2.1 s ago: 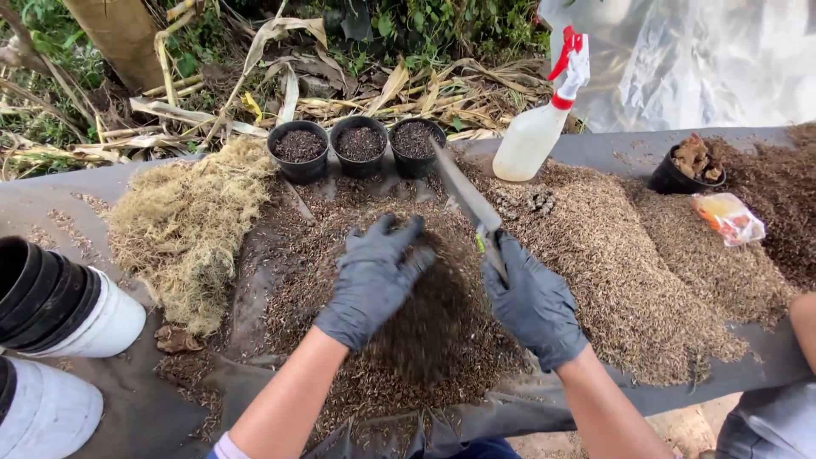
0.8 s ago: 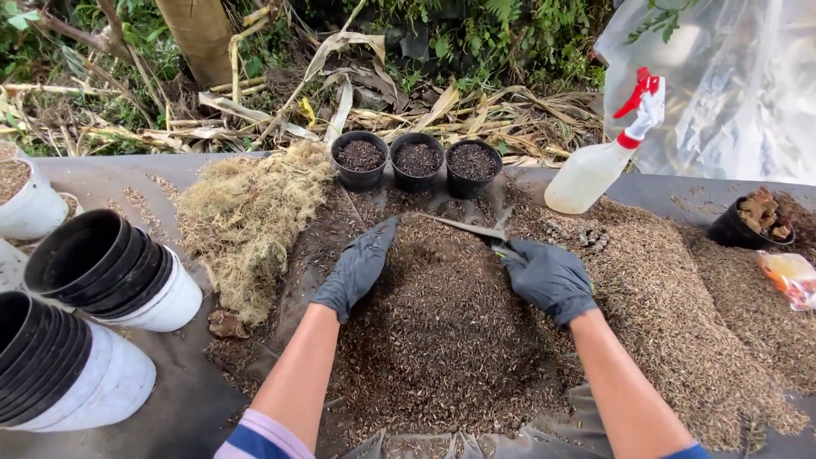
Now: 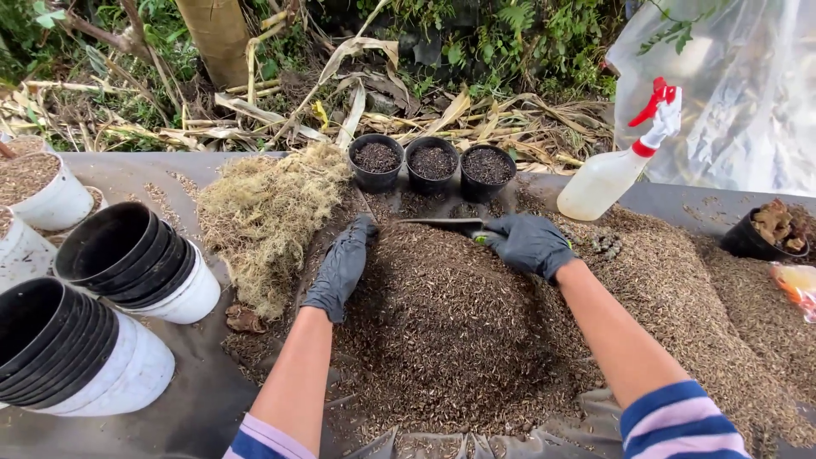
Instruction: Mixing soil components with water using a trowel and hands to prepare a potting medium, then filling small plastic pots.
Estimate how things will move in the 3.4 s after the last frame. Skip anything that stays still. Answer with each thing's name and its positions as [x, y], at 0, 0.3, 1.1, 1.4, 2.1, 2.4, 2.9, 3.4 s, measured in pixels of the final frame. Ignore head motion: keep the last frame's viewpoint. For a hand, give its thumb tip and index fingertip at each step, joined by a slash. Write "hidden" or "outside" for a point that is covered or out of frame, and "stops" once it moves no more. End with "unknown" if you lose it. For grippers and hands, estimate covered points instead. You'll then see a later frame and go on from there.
metal garden trowel with green and black handle: [472, 227] [515, 237] [551, 250] [553, 249] [557, 251] [562, 251] [554, 242] [547, 255]
pile of dark soil and husk potting mix: [444, 321] [455, 330] [486, 329] [489, 321] [488, 318] [482, 319] [467, 312] [476, 322]
left hand: [384, 226]/[365, 223] [405, 260]/[408, 230] [459, 271]/[479, 242] [458, 269]/[474, 262] [452, 252]/[436, 251] [454, 259]/[431, 233] [394, 220]/[392, 210] [433, 247]/[440, 238]
right hand: [486, 240]/[482, 226] [534, 259]/[531, 237] [564, 276]/[572, 257] [572, 276]/[576, 250] [572, 271]/[576, 249] [571, 278]/[579, 259] [566, 274]/[570, 259] [559, 283]/[565, 263]

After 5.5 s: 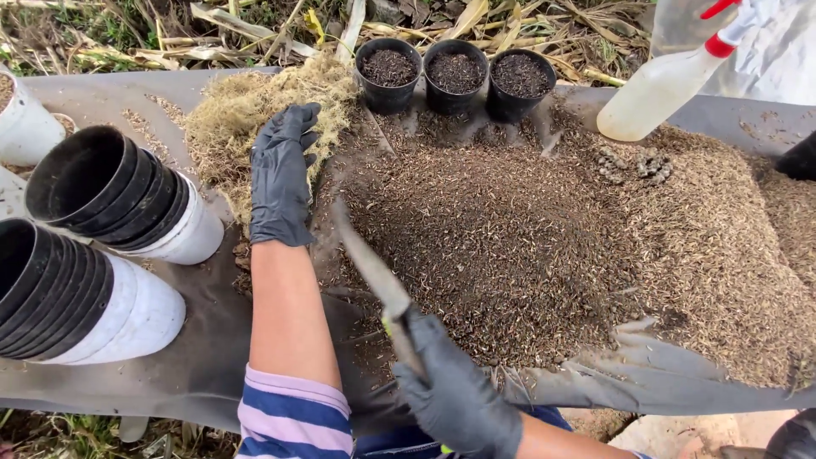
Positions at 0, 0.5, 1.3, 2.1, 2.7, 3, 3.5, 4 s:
metal garden trowel with green and black handle: [390, 296] [473, 249] [556, 367] [692, 266] [601, 238] [637, 179] [573, 188] [509, 142]
pile of dark soil and husk potting mix: [478, 249] [496, 253] [502, 257] [494, 264] [489, 264] [483, 259] [480, 265] [470, 264]
left hand: [293, 109]/[316, 108] [371, 172]/[379, 157] [438, 162]/[449, 154] [423, 237]/[390, 195] [418, 154]/[416, 148] [397, 173]/[393, 154] [425, 166]/[415, 160] [391, 158]/[384, 142]
right hand: [405, 360]/[388, 307] [462, 300]/[466, 261] [614, 382]/[577, 353] [682, 310]/[683, 284] [596, 278]/[600, 277] [641, 208]/[651, 194] [581, 224]/[588, 215] [523, 157]/[527, 152]

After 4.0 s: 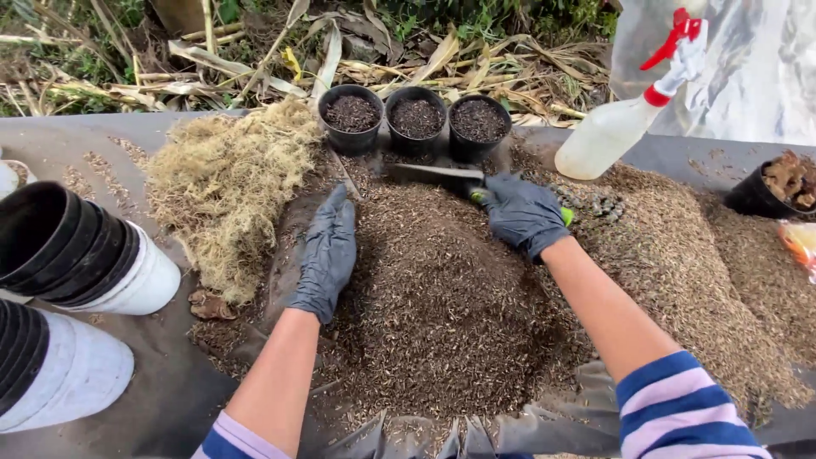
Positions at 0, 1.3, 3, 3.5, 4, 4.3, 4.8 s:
metal garden trowel with green and black handle: [469, 181] [574, 217] [509, 374] [570, 336] [593, 369] [550, 321] [491, 338]
pile of dark soil and husk potting mix: [436, 300] [463, 311] [450, 289] [448, 289] [445, 295] [449, 291] [439, 295]
left hand: [354, 198]/[348, 182] [481, 266]/[497, 245] [338, 203]/[394, 199] [359, 192]/[407, 200] [366, 194]/[409, 202] [358, 193]/[402, 197] [334, 184]/[367, 199]
right hand: [483, 195]/[487, 190] [578, 245]/[590, 230] [502, 391]/[508, 344] [603, 355]/[593, 330] [579, 402]/[585, 344] [575, 321]/[544, 300] [555, 397]/[513, 386]

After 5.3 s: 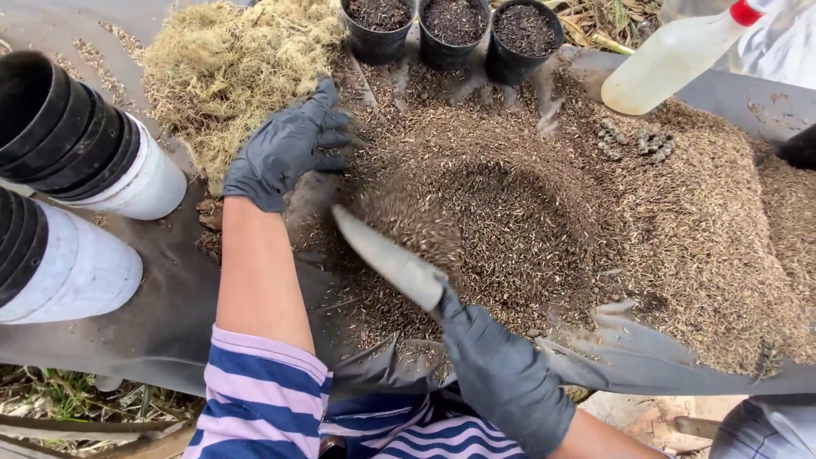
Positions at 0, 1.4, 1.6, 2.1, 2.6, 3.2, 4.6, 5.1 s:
metal garden trowel with green and black handle: [423, 283] [586, 135] [549, 138] [565, 105] [493, 114] [605, 143] stops
pile of dark soil and husk potting mix: [465, 223] [463, 227] [460, 231] [466, 230] [457, 229] [495, 243] [504, 232] [522, 232]
left hand: [338, 76]/[355, 107] [389, 106]/[378, 107] [406, 111]/[389, 112] [403, 84]/[402, 88] [382, 126]/[377, 106] [562, 208]/[553, 140] [490, 141]/[500, 128] [514, 179]/[534, 147]
right hand: [454, 341]/[449, 292] [596, 168]/[604, 145] [559, 163]/[565, 168] [582, 138]/[582, 112] [512, 129]/[508, 121] [620, 174]/[623, 157] [625, 185]/[634, 159] [608, 185]/[626, 159]

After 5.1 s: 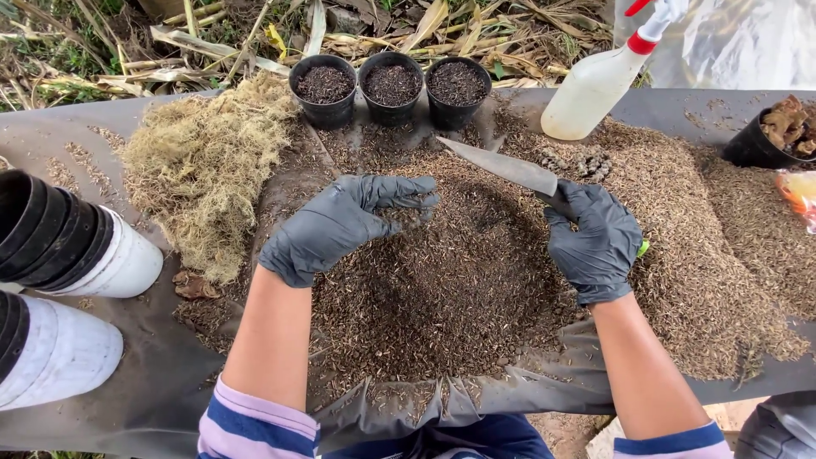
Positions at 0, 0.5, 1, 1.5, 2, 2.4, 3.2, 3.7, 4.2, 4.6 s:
metal garden trowel with green and black handle: [538, 180] [544, 178] [535, 191] [534, 195] [496, 150] [448, 164] [580, 295] [495, 339] [573, 245] [585, 273]
pile of dark soil and husk potting mix: [440, 274] [439, 272] [433, 277] [440, 274] [429, 272] [425, 272] [415, 270] [423, 266] [419, 281] [428, 277]
left hand: [423, 228]/[440, 197] [403, 220]/[407, 167] [419, 211]/[430, 183] [406, 264]/[383, 197] [344, 182]/[334, 158] [345, 180]/[346, 193] [326, 168]/[326, 161] [335, 190]/[343, 178] [338, 184]/[333, 185] [343, 251]/[297, 222]
right hand: [546, 212]/[557, 187] [562, 199]/[568, 173] [544, 219]/[558, 195] [539, 221]/[553, 201] [506, 183]/[510, 158] [462, 183]/[462, 177] [595, 307]/[604, 293] [527, 350]/[498, 319] [589, 293]/[607, 250] [577, 332]/[594, 295]

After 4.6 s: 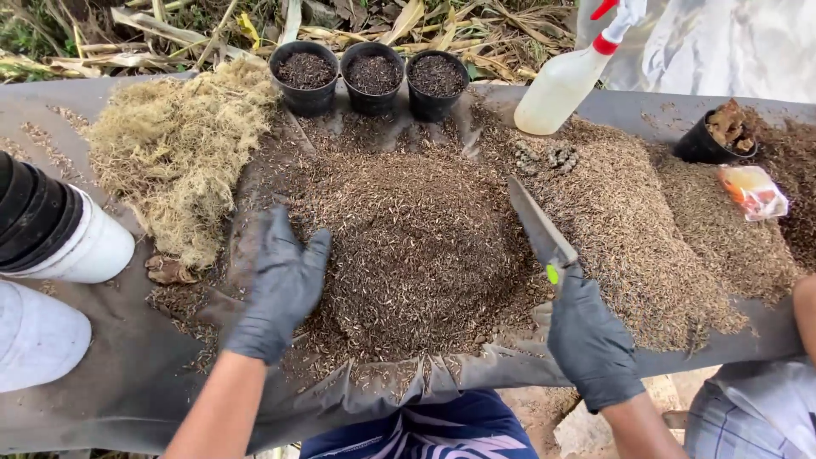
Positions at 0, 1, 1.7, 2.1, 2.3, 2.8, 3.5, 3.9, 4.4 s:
metal garden trowel with green and black handle: [556, 252] [489, 173] [443, 122] [420, 149] [448, 129] [520, 255] [560, 351] [536, 329] [477, 295]
left hand: [329, 227]/[281, 200] [334, 160]/[326, 161] [314, 145]/[325, 148] [313, 142]/[342, 146] [303, 141]/[346, 148] [277, 145]/[348, 157] [286, 148]/[350, 165] [291, 146]/[351, 163] [291, 143]/[354, 164]
right hand: [549, 306]/[564, 273] [499, 200]/[510, 192] [461, 148]/[457, 127] [439, 163]/[438, 165] [467, 156]/[464, 135] [533, 291]/[543, 245] [612, 356]/[559, 323] [563, 332]/[530, 312] [497, 304]/[472, 271]

